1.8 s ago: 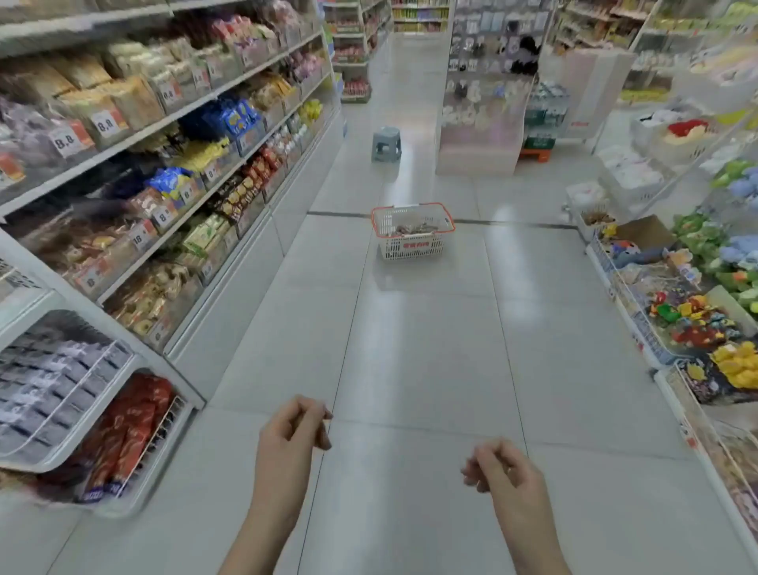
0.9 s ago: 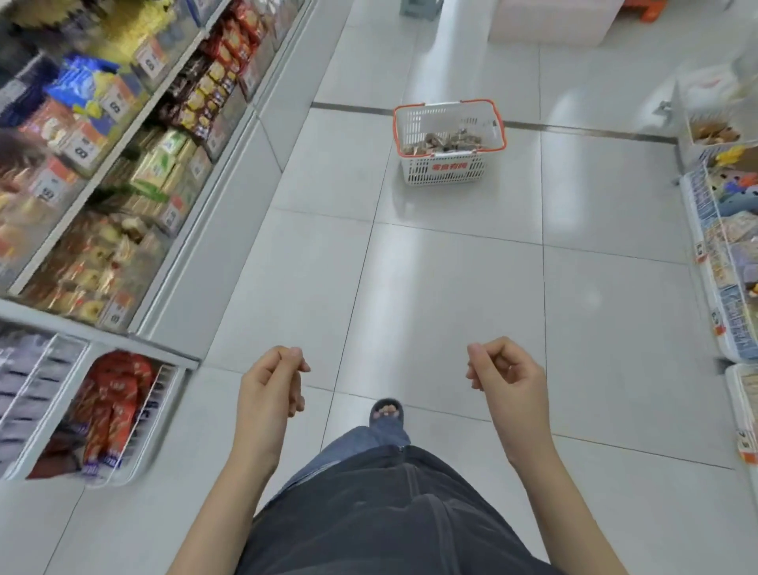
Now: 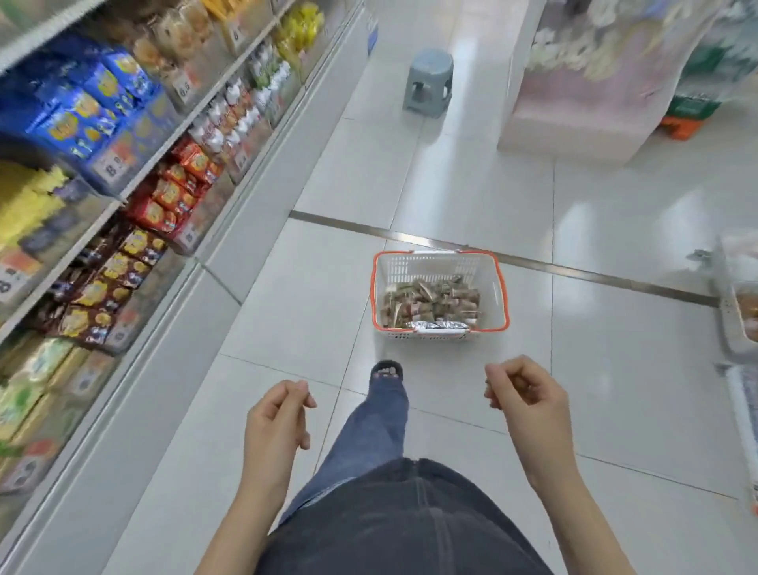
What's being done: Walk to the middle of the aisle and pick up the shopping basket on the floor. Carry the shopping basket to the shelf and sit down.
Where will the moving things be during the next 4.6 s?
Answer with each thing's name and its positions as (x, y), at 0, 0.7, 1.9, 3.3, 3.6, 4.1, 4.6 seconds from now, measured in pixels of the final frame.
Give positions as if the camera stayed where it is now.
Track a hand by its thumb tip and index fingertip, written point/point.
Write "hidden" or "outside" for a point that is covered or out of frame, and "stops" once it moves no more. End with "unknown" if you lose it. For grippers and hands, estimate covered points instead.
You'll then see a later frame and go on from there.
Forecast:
white shopping basket with orange handles: (438, 294) (438, 294) (420, 122) outside outside outside outside
bunch of clear-wrapped snack bars: (431, 303) (431, 303) (415, 127) outside outside outside outside
left hand: (302, 383)/(308, 412) (383, 245)/(369, 245) (332, 91)/(325, 90) outside outside outside outside
right hand: (486, 369)/(490, 390) (499, 270)/(516, 264) (506, 119)/(507, 122) outside outside outside outside

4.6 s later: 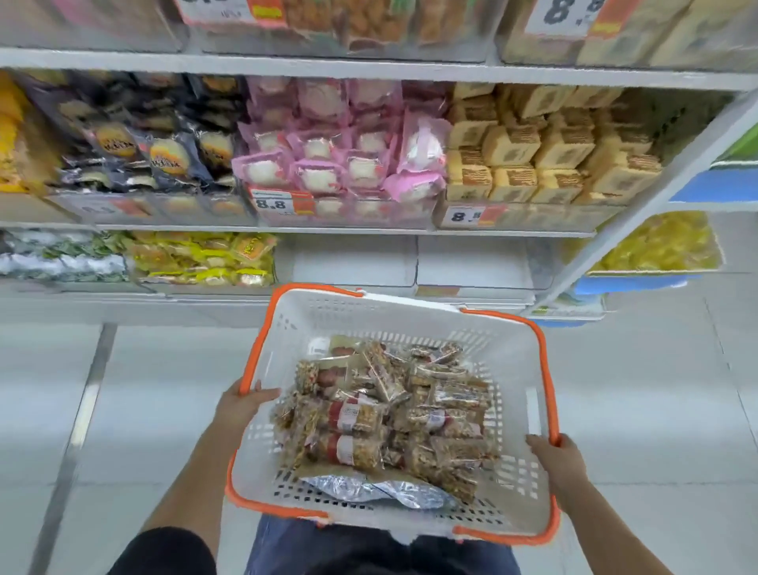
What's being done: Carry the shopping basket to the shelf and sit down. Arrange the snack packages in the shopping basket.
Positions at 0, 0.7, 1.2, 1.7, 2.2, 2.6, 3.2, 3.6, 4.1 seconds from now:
white shopping basket with orange handles: (396, 413) (400, 380) (392, 380) (394, 376) stops
bunch of clear-wrapped snack bars: (385, 415) (397, 384) (386, 382) (388, 384) (387, 384) (387, 381) stops
left hand: (284, 394)/(266, 382) (311, 382)/(308, 380) (308, 367)/(308, 376) (312, 367)/(307, 372) (308, 368)/(301, 368) (335, 366)/(315, 350) (381, 402)/(371, 367) (370, 374)/(354, 357) (361, 370)/(344, 358)
right hand: (528, 435)/(537, 440) (491, 384)/(493, 390) (461, 359)/(461, 376) (457, 350)/(458, 368) (459, 349)/(459, 365) (435, 352)/(447, 336) (396, 403)/(393, 369) (410, 365)/(415, 342) (393, 375)/(393, 366)

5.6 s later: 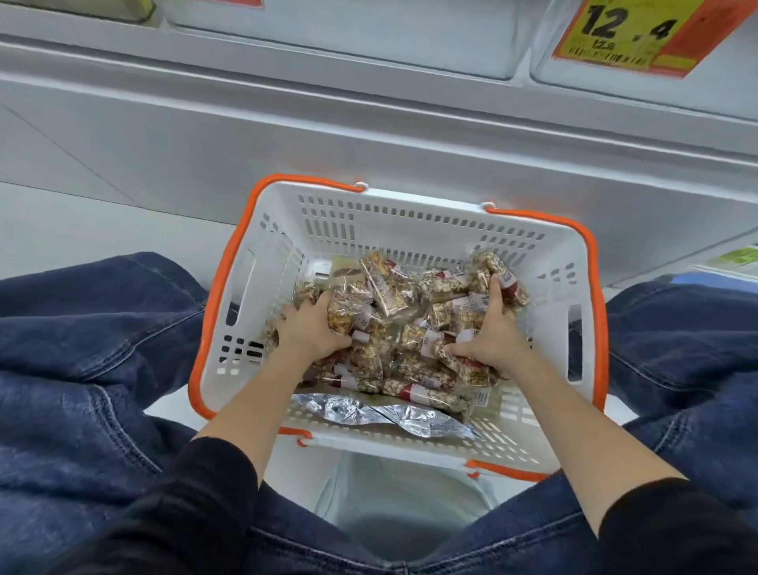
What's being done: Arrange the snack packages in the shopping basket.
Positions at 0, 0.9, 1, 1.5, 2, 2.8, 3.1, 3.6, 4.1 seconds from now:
bunch of clear-wrapped snack bars: (400, 330) (371, 320) (374, 322) (385, 324) (381, 326) (368, 324) (378, 333) stops
left hand: (352, 339)/(330, 285) (301, 266)/(283, 240) (325, 298)/(320, 267) (338, 311)/(336, 281) (341, 328)/(340, 321) (306, 259)/(290, 232) (318, 294)/(304, 259) (347, 307)/(346, 274) (340, 320)/(343, 290)
right hand: (442, 347)/(494, 273) (296, 273)/(316, 265) (322, 261)/(320, 267) (408, 393)/(418, 316) (410, 396)/(411, 321) (312, 271)/(317, 262) (422, 307)/(452, 253) (439, 323)/(438, 263) (447, 331)/(436, 264)

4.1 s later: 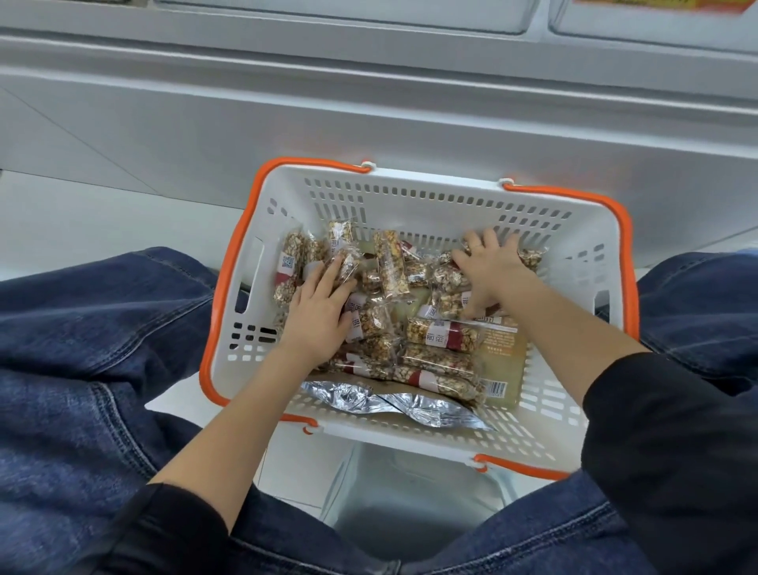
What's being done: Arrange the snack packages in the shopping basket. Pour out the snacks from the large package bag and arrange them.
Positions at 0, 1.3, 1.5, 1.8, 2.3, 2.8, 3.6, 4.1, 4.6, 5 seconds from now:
brown Sable snack pouch: (495, 350) (495, 350) (495, 350) (495, 350) (482, 340) (500, 336) (564, 335) (472, 280) (445, 265) (448, 258)
brown Sable snack pouch: hidden hidden hidden hidden hidden hidden (529, 333) (529, 333) (505, 317) (510, 327)
bunch of clear-wrapped snack bars: (391, 314) (352, 316) (332, 315) (339, 321) (350, 321) (364, 312) (361, 320) stops
left hand: (349, 307)/(353, 276) (262, 241)/(267, 220) (230, 243)/(238, 223) (300, 267)/(298, 247) (376, 286)/(372, 257) (424, 283)/(429, 272) (430, 311)/(440, 301) (444, 261)/(448, 270) (403, 249)/(394, 252) (411, 228)/(414, 223)
right hand: (462, 317)/(451, 246) (335, 329)/(300, 253) (323, 320)/(261, 289) (337, 329)/(294, 275) (522, 305)/(526, 283) (529, 294)/(528, 293) (589, 330)/(582, 329) (454, 328)/(447, 284) (523, 310)/(517, 291) (536, 323)/(533, 322)

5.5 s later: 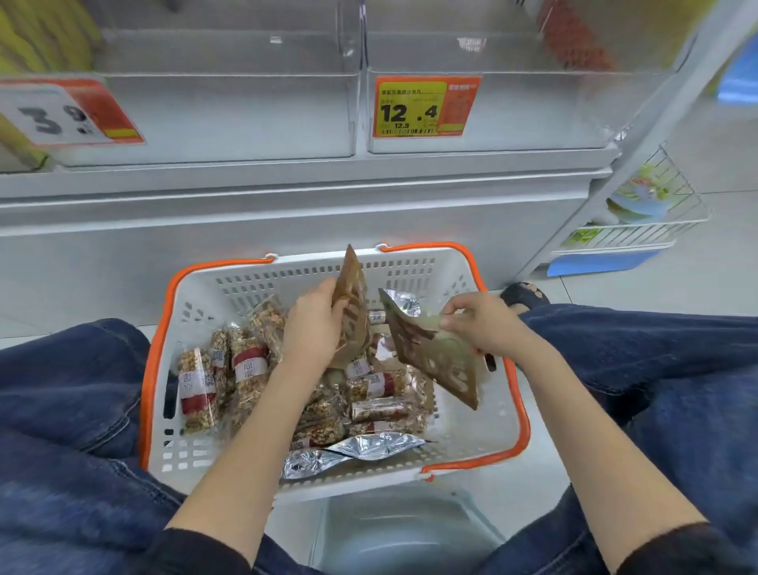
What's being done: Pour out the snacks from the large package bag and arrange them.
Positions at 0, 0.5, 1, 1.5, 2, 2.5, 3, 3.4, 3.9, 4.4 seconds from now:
brown Sable snack pouch: (351, 311) (362, 292) (366, 289) (370, 296) (342, 260) (279, 250) (278, 253) (288, 248) hidden hidden
brown Sable snack pouch: (431, 347) (389, 308) (385, 325) (372, 341) (350, 304) (332, 267) (329, 263) (326, 282) (352, 314) (363, 294)
brown Sable snack pouch: (397, 362) (397, 362) (397, 362) (397, 362) (397, 362) (401, 329) (399, 338) (417, 326) (382, 346) (386, 332)
left hand: (342, 294)/(340, 278) (369, 306)/(369, 301) (362, 318)/(355, 317) (372, 333)/(366, 315) (321, 283)/(318, 276) (278, 287)/(272, 284) (280, 290)/(272, 285) (290, 283)/(269, 245) (317, 317)/(338, 304) (371, 347)/(356, 311)
right hand: (442, 316)/(444, 326) (417, 282)/(423, 276) (437, 285)/(448, 276) (384, 310)/(384, 315) (419, 302)/(414, 291) (410, 330)/(406, 315) (422, 341)/(421, 344) (421, 318)/(422, 326) (424, 291)/(422, 292) (424, 326)/(428, 323)

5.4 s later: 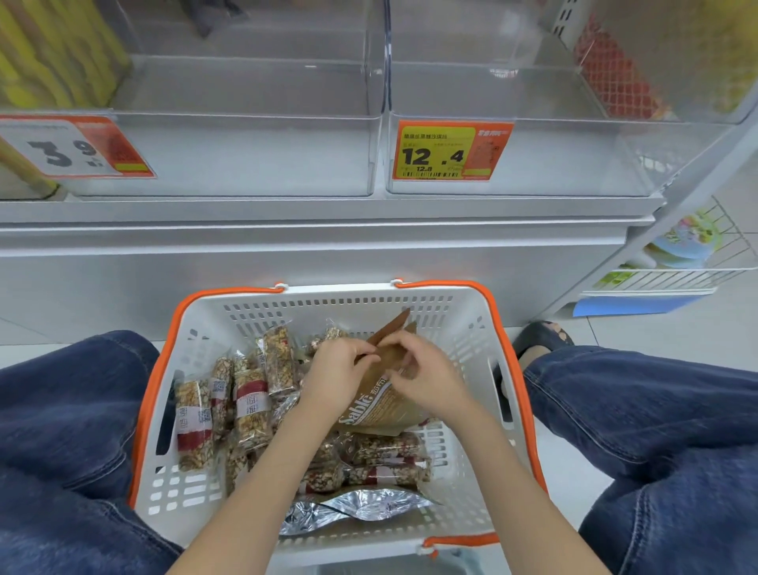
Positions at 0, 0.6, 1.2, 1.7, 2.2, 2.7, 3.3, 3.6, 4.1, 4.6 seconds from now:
brown Sable snack pouch: (388, 330) (368, 329) (360, 393) (459, 305) (526, 353) (571, 379) (472, 259) (459, 287) (443, 319) (443, 334)
brown Sable snack pouch: (391, 353) (384, 345) (386, 400) (438, 328) (491, 368) (527, 392) (457, 295) (399, 338) (426, 333) (428, 339)
brown Sable snack pouch: (381, 401) (401, 389) (426, 389) (452, 414) (478, 452) (500, 472) (469, 386) (433, 418) (433, 401) (416, 397)
left hand: (377, 353)/(380, 345) (351, 361)/(367, 343) (361, 346)/(367, 349) (350, 351)/(352, 350) (392, 411)/(398, 374) (411, 424)/(405, 400) (373, 449)/(384, 430) (362, 463)/(387, 429) (360, 466)/(382, 423) (365, 462)/(377, 426)
right hand: (385, 370)/(378, 350) (421, 343)/(420, 334) (420, 353)/(417, 355) (475, 359)/(479, 363) (520, 410)/(530, 425) (545, 451)/(546, 459) (502, 336)/(501, 353) (448, 360)/(432, 366) (464, 353)/(460, 356) (457, 376)/(450, 369)

